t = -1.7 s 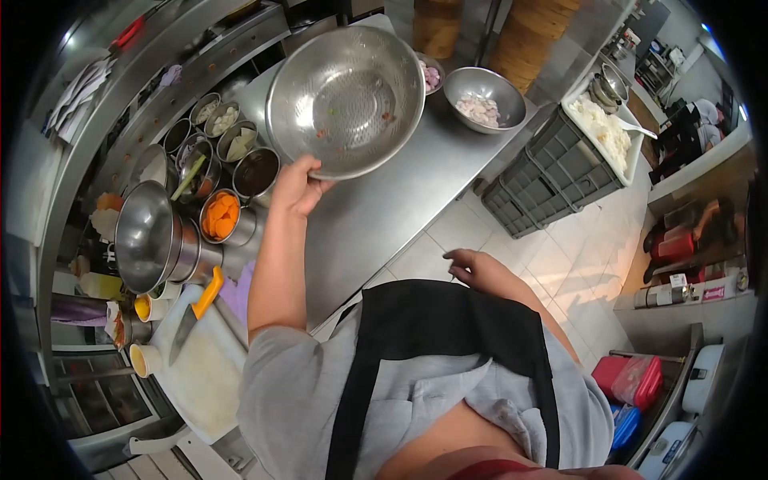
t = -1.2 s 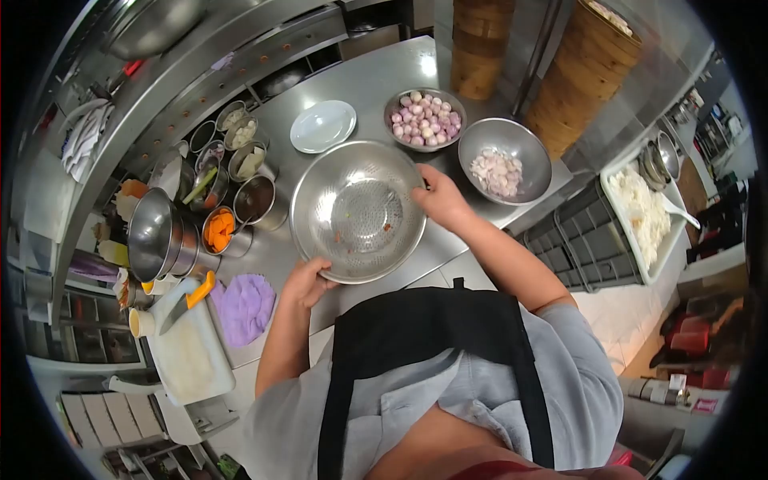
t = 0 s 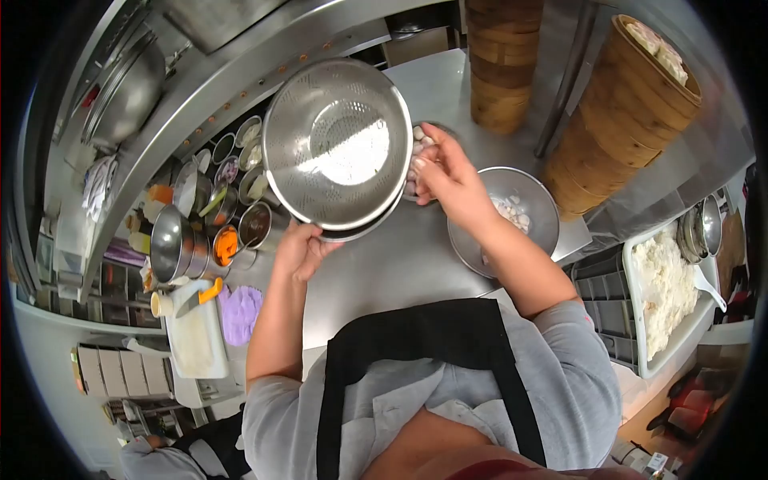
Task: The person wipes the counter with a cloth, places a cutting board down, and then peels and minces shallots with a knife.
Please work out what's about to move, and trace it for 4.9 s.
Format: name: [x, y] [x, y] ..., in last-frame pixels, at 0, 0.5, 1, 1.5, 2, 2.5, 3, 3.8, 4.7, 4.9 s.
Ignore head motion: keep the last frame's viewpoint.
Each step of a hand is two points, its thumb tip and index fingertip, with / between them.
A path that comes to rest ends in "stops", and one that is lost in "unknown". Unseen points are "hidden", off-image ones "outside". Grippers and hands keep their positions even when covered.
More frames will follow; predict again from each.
steel colander nested in a steel bowl: [337, 146] [408, 59] [438, 55] stops
purple cloth: [240, 314] [240, 314] [240, 314] [247, 309] [350, 280] [377, 248] [363, 253] stops
steel bowl of sliced shallots: [506, 221] [506, 221] [506, 221] [506, 221] [506, 221] [506, 221] [504, 218] [461, 273] [196, 382] [192, 386]
left hand: [318, 223]/[322, 199] [408, 90]/[411, 88] [394, 93]/[398, 83] [237, 306]/[232, 301] [377, 295]/[374, 267] [400, 215]/[388, 197] [380, 188]/[360, 180] [256, 341]/[261, 343] [204, 409]/[197, 401] [199, 410]/[196, 403]
right hand: [417, 161]/[421, 131] [546, 233]/[539, 227] [524, 219]/[517, 211] [415, 266]/[404, 262] [351, 321]/[344, 318] [442, 321]/[445, 305] [514, 253]/[502, 256] [450, 305]/[440, 299] [206, 320]/[195, 310] [209, 300]/[199, 292]

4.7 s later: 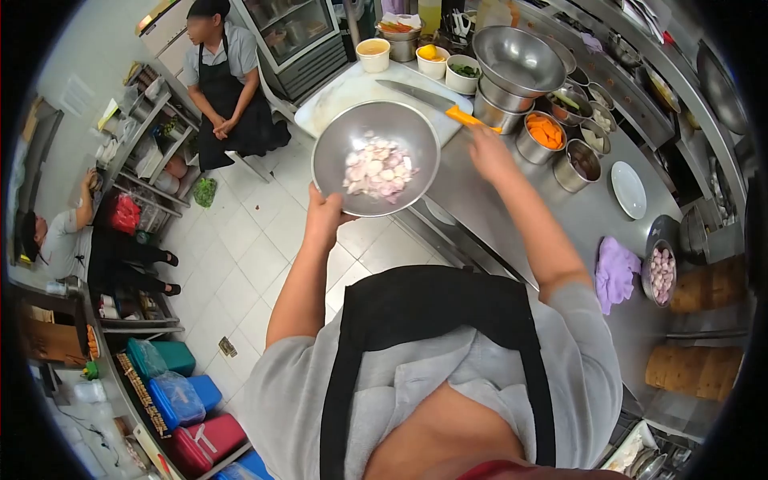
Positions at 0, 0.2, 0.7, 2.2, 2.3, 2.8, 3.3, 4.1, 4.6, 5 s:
steel bowl of sliced shallots: [376, 160] [356, 154] [402, 87] [410, 78] stops
steel bowl of whole peeled shallots: [660, 272] [660, 272] [660, 272] [647, 278] [639, 277] [528, 207] [485, 147] stops
chef's knife with orange handle: [442, 106] [440, 105] [481, 171] [539, 213] [516, 206] [562, 238] [557, 227] [554, 233] [530, 216] [398, 176]
single peeled shallot: hidden hidden hidden hidden hidden hidden hidden [478, 103] [359, 131] [358, 132]
left hand: [341, 191]/[330, 172] [328, 184]/[322, 170] [389, 104]/[378, 101] [644, 263]/[640, 260] [633, 264]/[628, 261] [501, 208]/[501, 201] [459, 157]/[444, 147] [481, 111]/[476, 93] [362, 131]/[356, 118] [361, 137]/[356, 124]
right hand: [473, 140]/[472, 120] [469, 126]/[465, 107] [510, 215]/[511, 193] [570, 246]/[565, 239] [537, 237]/[539, 224] [567, 248]/[571, 232] [568, 248]/[576, 234] [560, 248]/[570, 234] [514, 254]/[521, 247] [398, 190]/[407, 179]

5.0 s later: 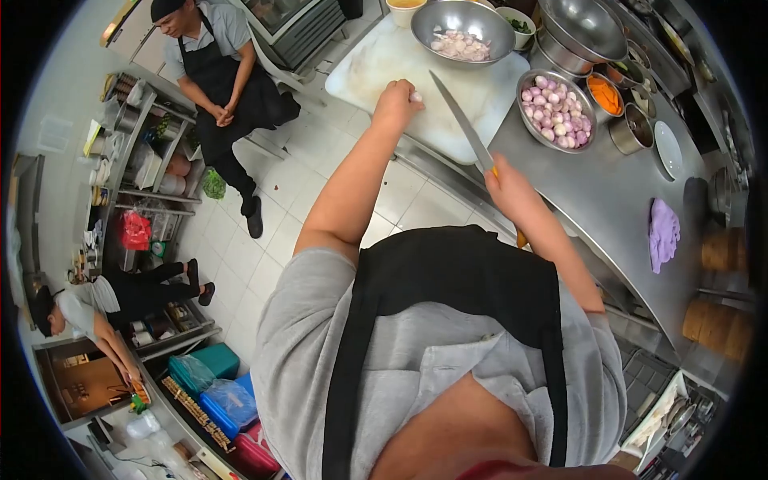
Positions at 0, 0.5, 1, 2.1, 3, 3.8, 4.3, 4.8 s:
chef's knife with orange handle: [479, 149] [469, 136] [472, 136] [464, 130] [464, 131] [466, 142] [458, 130] [465, 134]
right hand: [490, 169]/[493, 153] [492, 169]/[481, 133] [502, 172]/[484, 134] [494, 164]/[471, 126] [491, 161]/[469, 123] [485, 161]/[465, 124] [476, 157]/[460, 116] [488, 164]/[467, 124]

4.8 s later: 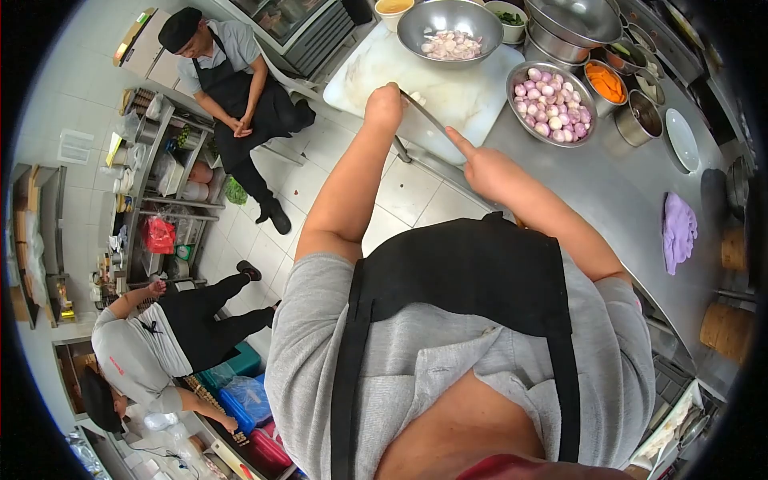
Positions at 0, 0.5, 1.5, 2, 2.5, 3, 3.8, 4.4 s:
chef's knife with orange handle: [449, 136] [454, 142] [454, 139] [449, 132] [454, 136] [449, 134] [460, 130] [470, 131]
right hand: [474, 165]/[451, 125] [471, 162]/[455, 124] [475, 159]/[455, 121] [465, 151]/[444, 115] [476, 160]/[456, 121] [465, 152]/[446, 114] [482, 154]/[465, 115] [486, 157]/[474, 121]

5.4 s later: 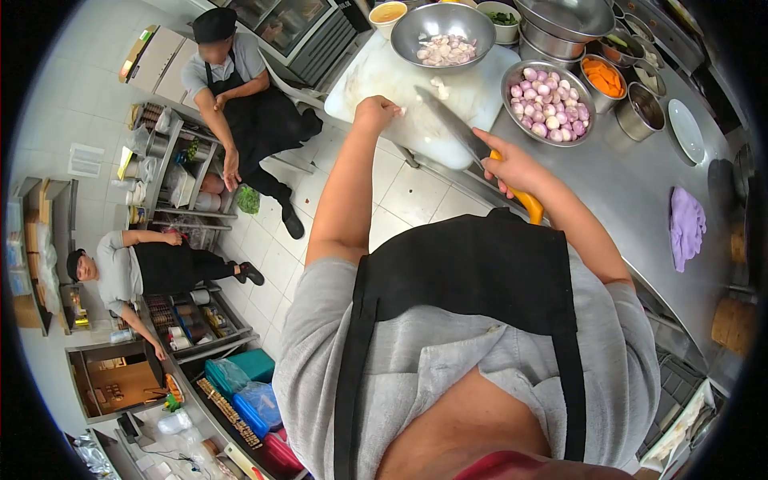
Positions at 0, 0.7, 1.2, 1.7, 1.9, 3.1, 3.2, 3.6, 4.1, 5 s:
chef's knife with orange handle: [474, 144] [490, 155] [492, 158] [500, 167] [496, 170] [486, 153] [484, 154] [477, 151] [475, 149] [474, 170]
single peeled shallot: [401, 110] [418, 109] [423, 112] hidden hidden hidden hidden hidden hidden [396, 114]
left hand: [400, 107]/[393, 104] [419, 108]/[412, 101] [426, 115]/[417, 106] [425, 109]/[421, 105] [425, 109]/[421, 107] [430, 111]/[423, 110] [430, 110]/[423, 110] [431, 108]/[424, 107] [429, 109]/[424, 108] [375, 102]/[372, 95]
right hand: [488, 161]/[476, 128] [505, 175]/[493, 140] [509, 181]/[498, 145] [514, 175]/[503, 151] [511, 177]/[500, 153] [514, 186]/[498, 146] [512, 185]/[495, 146] [502, 176]/[484, 140] [506, 175]/[482, 138] [504, 196]/[482, 156]

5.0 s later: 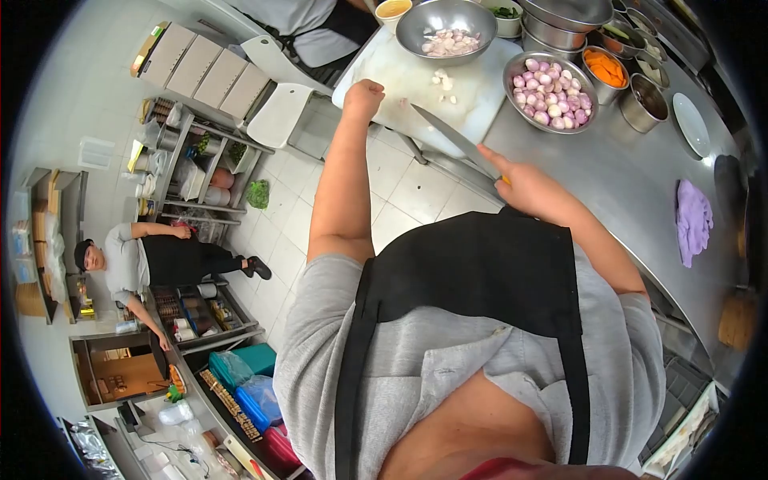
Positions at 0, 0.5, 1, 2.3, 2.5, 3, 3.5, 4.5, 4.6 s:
chef's knife with orange handle: [475, 155] [488, 148] [486, 152] [482, 159] [477, 156] [484, 163] [475, 152] [456, 153] [457, 154]
single peeled shallot: [401, 104] [415, 109] hidden [417, 110] [415, 109] [407, 109] stops
left hand: [381, 93]/[378, 86] [415, 107]/[412, 99] [418, 109]/[414, 106] [418, 108]/[411, 103] [415, 107]/[408, 103] [409, 104]/[403, 101] [410, 106]/[402, 98] [408, 105]/[393, 96] [406, 106]/[391, 98]
right hand: [506, 180]/[483, 141] [509, 169]/[491, 130] [498, 160]/[488, 135] [492, 160]/[477, 138] [487, 159]/[473, 136] [496, 164]/[478, 139] [485, 155]/[474, 133] [462, 152]/[452, 129] [462, 152]/[451, 130]

